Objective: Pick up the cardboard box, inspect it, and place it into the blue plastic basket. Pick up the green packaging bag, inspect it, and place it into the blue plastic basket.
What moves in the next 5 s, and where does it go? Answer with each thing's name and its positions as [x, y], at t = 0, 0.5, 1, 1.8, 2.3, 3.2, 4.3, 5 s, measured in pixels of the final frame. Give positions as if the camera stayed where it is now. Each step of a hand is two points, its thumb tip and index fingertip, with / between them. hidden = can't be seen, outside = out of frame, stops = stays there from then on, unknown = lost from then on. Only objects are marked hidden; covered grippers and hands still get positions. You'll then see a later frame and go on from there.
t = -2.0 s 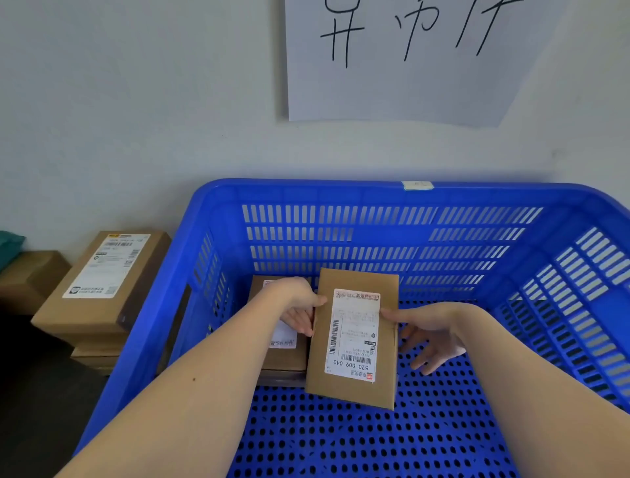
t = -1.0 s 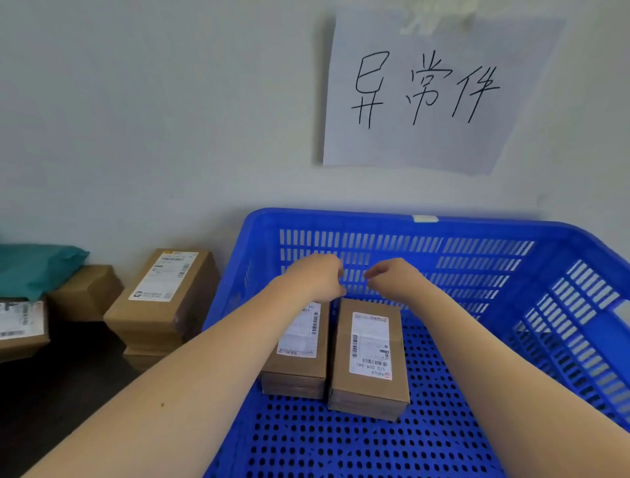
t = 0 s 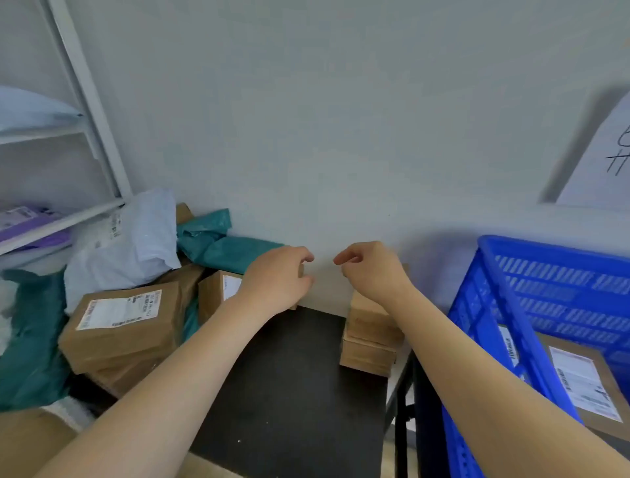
green packaging bag with white label: [226, 246] [226, 246] [226, 246] [242, 258] [249, 258] [293, 216] [308, 288] [307, 290]
left hand: [313, 269]/[315, 248] [221, 293]/[228, 265] [225, 267]/[232, 241] [232, 251]/[239, 230] [238, 241]/[243, 216] [257, 228]/[266, 237] [271, 270]/[273, 258] [257, 226]/[261, 225]
right hand: [353, 264]/[333, 259] [266, 284]/[253, 281] [255, 272]/[262, 256] [262, 266]/[260, 248] [274, 250]/[273, 246] [303, 239]/[298, 240] [311, 242]/[305, 250] [307, 218]/[308, 221]

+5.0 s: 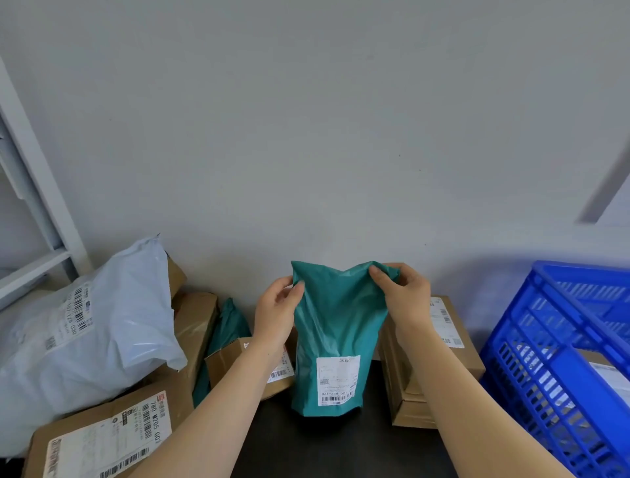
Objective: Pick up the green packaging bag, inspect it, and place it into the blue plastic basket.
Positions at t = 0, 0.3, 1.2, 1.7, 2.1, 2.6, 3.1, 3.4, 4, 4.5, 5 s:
green packaging bag with white label: [337, 337] [339, 335] [350, 352] [349, 344] [352, 326] [352, 314] [346, 306] [330, 302] [284, 299] [284, 310] [289, 312]
left hand: [302, 282]/[305, 279] [301, 271]/[308, 276] [315, 264]/[314, 269] [321, 268]/[318, 288] [332, 241]/[324, 256] [333, 217]/[343, 224] [312, 245]/[300, 256] [326, 336]/[320, 317] [281, 299]/[288, 301] [283, 303]/[292, 314] [289, 308]/[295, 316]
right hand: [369, 267]/[373, 270] [384, 262]/[384, 280] [397, 270]/[394, 278] [408, 270]/[414, 286] [417, 260]/[400, 265] [357, 363]/[368, 329] [364, 326]/[362, 314] [355, 299]/[349, 297] [348, 301]/[361, 339] [350, 291]/[352, 296] [350, 285]/[355, 291]

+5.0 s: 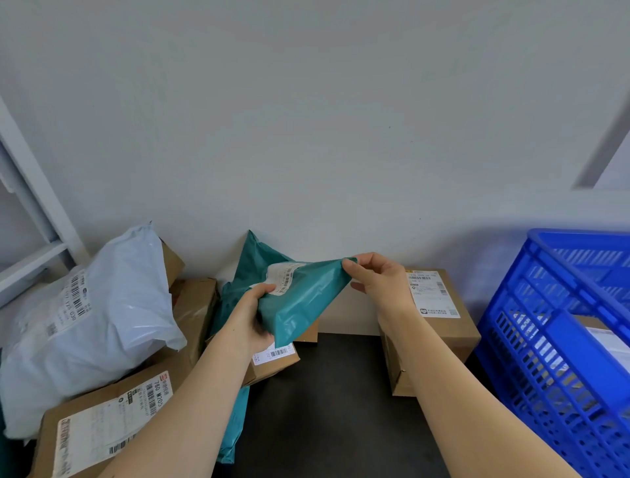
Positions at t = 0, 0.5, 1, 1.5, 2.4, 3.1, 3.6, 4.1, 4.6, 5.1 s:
green packaging bag with white label: [282, 289] [282, 283] [298, 286] [313, 269] [328, 274] [318, 259] [307, 265] [305, 270] [309, 266] [314, 272]
left hand: [284, 286]/[291, 294] [291, 276]/[289, 290] [299, 283]/[301, 291] [269, 229]/[268, 257] [277, 226]/[285, 257] [272, 242]/[283, 266] [259, 237]/[255, 245] [253, 225]/[245, 254] [213, 225]/[213, 232] [200, 248]/[214, 249]
right hand: [342, 260]/[347, 265] [326, 285]/[325, 332] [355, 269]/[358, 260] [361, 246]/[360, 255] [386, 249]/[378, 256] [398, 270]/[395, 268] [383, 258]/[386, 260] [398, 235]/[377, 260] [412, 237]/[391, 238] [422, 239]/[403, 234]

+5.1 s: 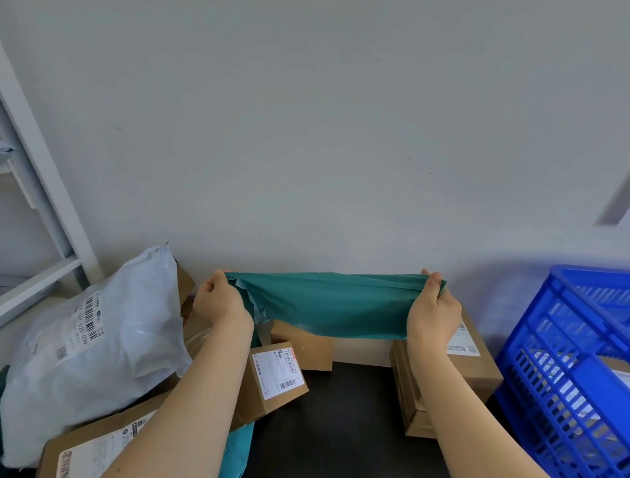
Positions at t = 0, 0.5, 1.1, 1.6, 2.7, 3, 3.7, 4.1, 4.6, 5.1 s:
green packaging bag with white label: [331, 303] [334, 304] [330, 287] [303, 295] [336, 295] [333, 308] [329, 303] [323, 285] [319, 301] [312, 304]
left hand: [216, 272]/[230, 274] [219, 269]/[231, 276] [282, 254]/[299, 288] [274, 272]/[278, 269] [251, 268]/[222, 277] [223, 263]/[221, 267] [225, 271]/[228, 278] [225, 267]/[233, 279] [240, 276]/[235, 283] [228, 262]/[240, 262]
right hand: [444, 274]/[423, 267] [446, 270]/[420, 264] [425, 259]/[403, 246] [394, 286]/[387, 297] [382, 314]/[390, 304] [385, 322]/[394, 300] [387, 322]/[393, 298] [383, 313]/[396, 293] [383, 292]/[387, 284] [380, 311]/[379, 311]

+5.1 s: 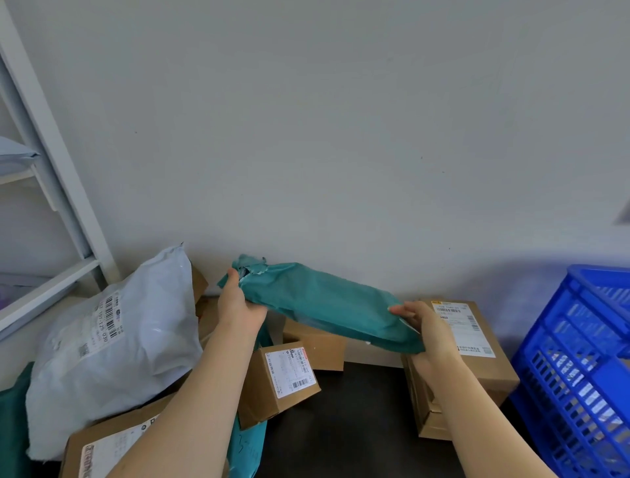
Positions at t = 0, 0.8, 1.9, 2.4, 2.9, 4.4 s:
green packaging bag with white label: [325, 304] [348, 340] [362, 358] [338, 355] [348, 358] outside
left hand: [241, 262]/[253, 262] [345, 246]/[353, 254] [346, 276]/[345, 269] [331, 258]/[332, 264] [344, 251]/[336, 250] [548, 291]/[516, 284]
right hand: [393, 311]/[392, 311] [363, 266]/[368, 250] [373, 271]/[376, 279] [345, 318]/[363, 313] [370, 325]/[369, 329] outside

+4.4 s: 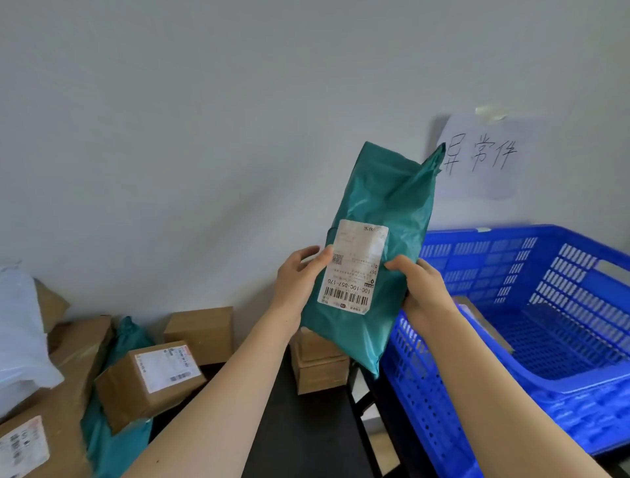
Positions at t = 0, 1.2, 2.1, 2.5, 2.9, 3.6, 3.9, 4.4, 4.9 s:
green packaging bag with white label: [374, 254] [550, 269] [545, 306] [532, 316] [527, 312] [535, 309] [538, 318] stops
left hand: [330, 246]/[323, 247] [534, 261]/[511, 252] [528, 292]/[509, 281] [521, 307]/[500, 294] [505, 330]/[496, 305] [507, 319]/[490, 296] [500, 296]/[486, 279] [494, 267]/[481, 250] [418, 272]/[407, 251]
right hand: [383, 266]/[386, 260] [552, 260]/[558, 272] [543, 306]/[544, 313] [523, 315]/[540, 334] [528, 321]/[544, 326] [542, 302]/[537, 302] [530, 282]/[521, 283] [511, 254]/[494, 253] [453, 261]/[428, 257]

